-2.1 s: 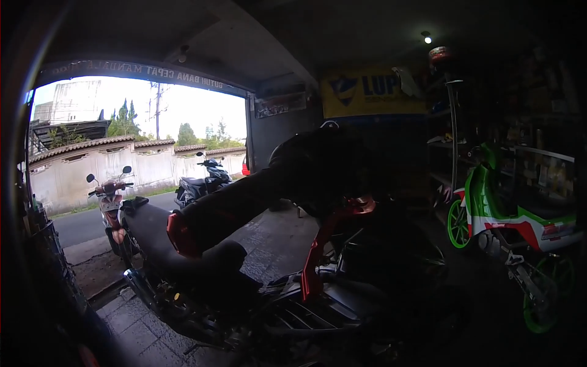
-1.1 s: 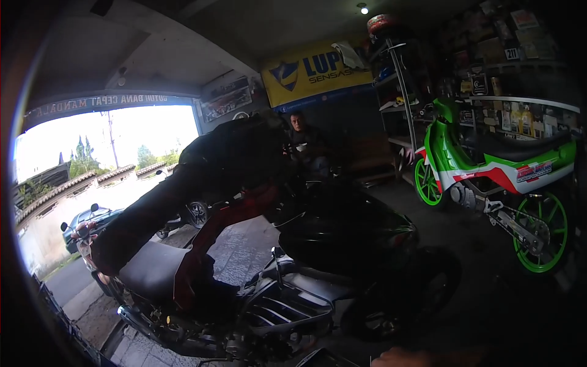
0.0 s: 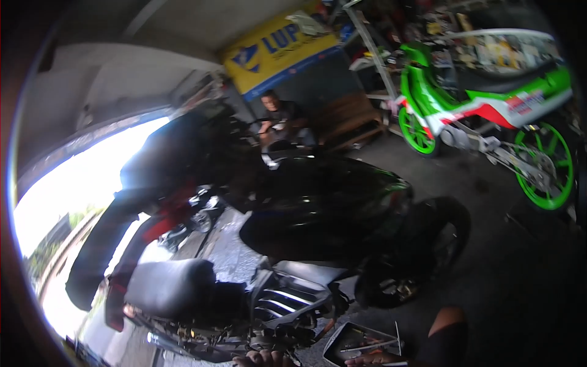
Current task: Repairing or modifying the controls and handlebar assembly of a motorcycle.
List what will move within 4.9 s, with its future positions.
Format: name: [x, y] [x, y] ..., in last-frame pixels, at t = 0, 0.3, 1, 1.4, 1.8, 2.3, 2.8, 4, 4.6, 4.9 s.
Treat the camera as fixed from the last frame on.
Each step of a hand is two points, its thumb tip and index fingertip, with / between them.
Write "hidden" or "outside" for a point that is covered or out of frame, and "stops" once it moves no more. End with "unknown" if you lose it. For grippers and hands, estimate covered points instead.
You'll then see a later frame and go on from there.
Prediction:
long metal T-handle socket wrench: [376, 345] [389, 352] [519, 339] [456, 255] [426, 259] [415, 258] [401, 205] [302, 189] [430, 234] [482, 246]
left hand: [293, 346]/[301, 342] [281, 362]/[298, 354] [124, 239]/[139, 233] [174, 234]/[153, 208] [172, 230]/[153, 206] [172, 228]/[154, 208] [172, 223]/[162, 217] [167, 231]/[154, 223] [176, 233]/[149, 209] [185, 248]/[153, 227]
right hand: outside/[352, 358] [403, 346]/[390, 349] unknown

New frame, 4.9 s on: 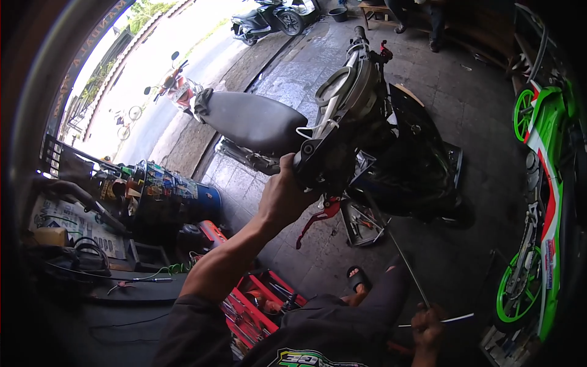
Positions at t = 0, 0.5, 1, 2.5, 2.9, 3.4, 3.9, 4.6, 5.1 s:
long metal T-handle socket wrench: [410, 271] [373, 259] [360, 250] [351, 257] [353, 252] [365, 251] [365, 250] [366, 252] [369, 256]
left hand: [318, 191]/[294, 160] [319, 188]/[297, 156] [315, 187]/[296, 158] [303, 178]/[294, 165] [292, 171]/[286, 167] [301, 170]/[293, 168] stops
right hand: [431, 310]/[420, 306] [408, 291]/[394, 290] [397, 278]/[381, 281] [397, 282]/[402, 293] [419, 288]/[419, 298] [420, 288]/[405, 291] [428, 291]/[409, 293] [424, 294]/[401, 294] [424, 292]/[400, 291]

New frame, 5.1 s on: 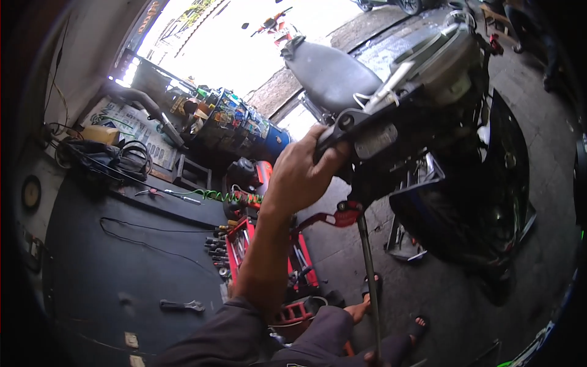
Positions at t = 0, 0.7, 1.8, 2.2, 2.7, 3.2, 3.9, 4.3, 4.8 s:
long metal T-handle socket wrench: [371, 289] [374, 300] [384, 290] [402, 291] [406, 297] [411, 307] [429, 349] outside outside
left hand: [340, 149]/[334, 143] [344, 147]/[337, 147] [340, 148]/[340, 141] [332, 150]/[338, 144] [261, 169]/[285, 160] [332, 199]/[357, 190] [365, 200]/[374, 198] [361, 196]/[369, 203] [363, 205]/[374, 203]
right hand: [392, 366]/[370, 349] outside/[364, 351] [396, 349]/[379, 335] [416, 352]/[397, 349] [417, 354]/[390, 355] [435, 361]/[417, 341] outside outside outside

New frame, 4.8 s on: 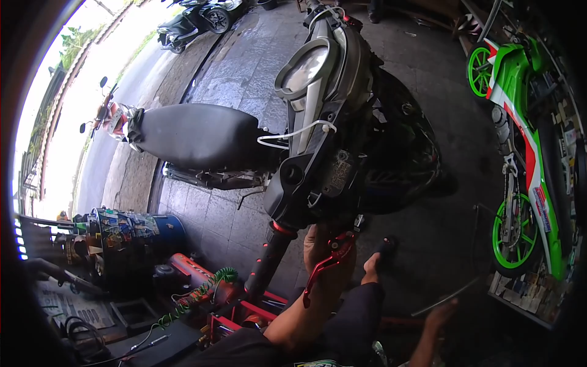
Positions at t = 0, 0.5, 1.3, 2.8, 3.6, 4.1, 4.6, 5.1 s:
long metal T-handle socket wrench: [442, 302] [382, 290] [408, 221] [408, 269] [416, 308] [444, 324] [447, 270] [427, 250]
left hand: [322, 227]/[328, 218] [310, 225]/[323, 213] [325, 226]/[333, 216] [312, 220]/[326, 210] [321, 220]/[327, 206] [344, 218]/[350, 208] [334, 210]/[340, 199] [322, 210]/[326, 206]
right hand: [464, 292]/[455, 291] [365, 290]/[367, 285] [360, 233]/[360, 223] [367, 309]/[379, 283] [452, 324]/[440, 287] [449, 329]/[448, 324] [482, 304]/[471, 301] [473, 267]/[459, 267]

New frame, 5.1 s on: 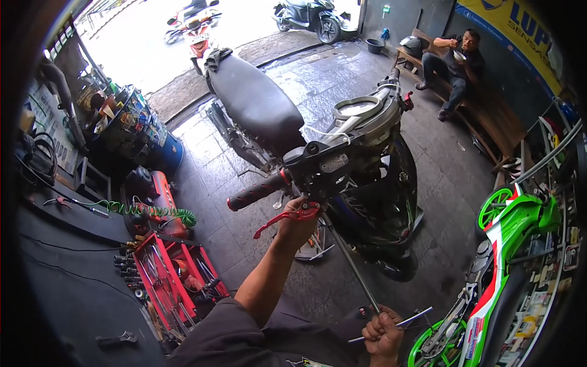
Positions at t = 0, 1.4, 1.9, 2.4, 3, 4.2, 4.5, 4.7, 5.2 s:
long metal T-handle socket wrench: [358, 275] [354, 274] [345, 268] [336, 261] [354, 270] [355, 263] [357, 262] [356, 258] [352, 263]
left hand: [308, 199]/[313, 196] [289, 154]/[279, 144] [306, 142]/[292, 163] [307, 140]/[288, 165] [313, 141]/[289, 159] [369, 274]/[373, 288] [366, 267]/[371, 283] [364, 264]/[370, 281] [356, 254]/[363, 273]
right hand: [386, 313]/[375, 306] [384, 305]/[383, 321] [374, 313]/[361, 313] [365, 321]/[361, 311] [360, 309]/[368, 295] [375, 328]/[365, 323] [399, 310]/[390, 307] [381, 325]/[370, 319] [385, 337]/[376, 339]

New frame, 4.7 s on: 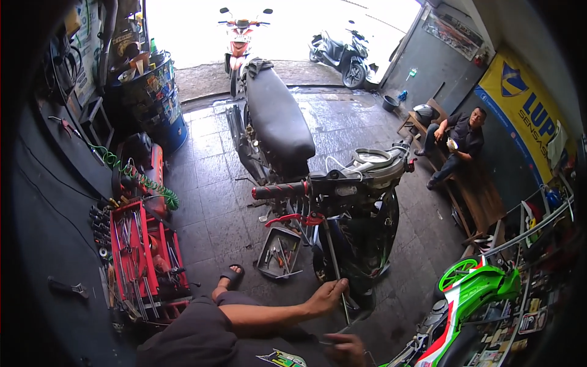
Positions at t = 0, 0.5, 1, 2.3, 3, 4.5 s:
long metal T-handle socket wrench: [338, 275] [335, 277] [332, 277] [336, 271] [348, 267] [347, 263]
left hand: [345, 280]/[345, 296] [341, 270]/[342, 288] [332, 252]/[336, 258] [334, 238]/[340, 247] [357, 280]/[361, 291] [341, 255]/[355, 262]
right hand: [346, 338]/[337, 331] [353, 344]/[345, 345] [347, 299]/[354, 282] [340, 309]/[335, 303] [360, 308]/[363, 302] [353, 301]/[354, 294]

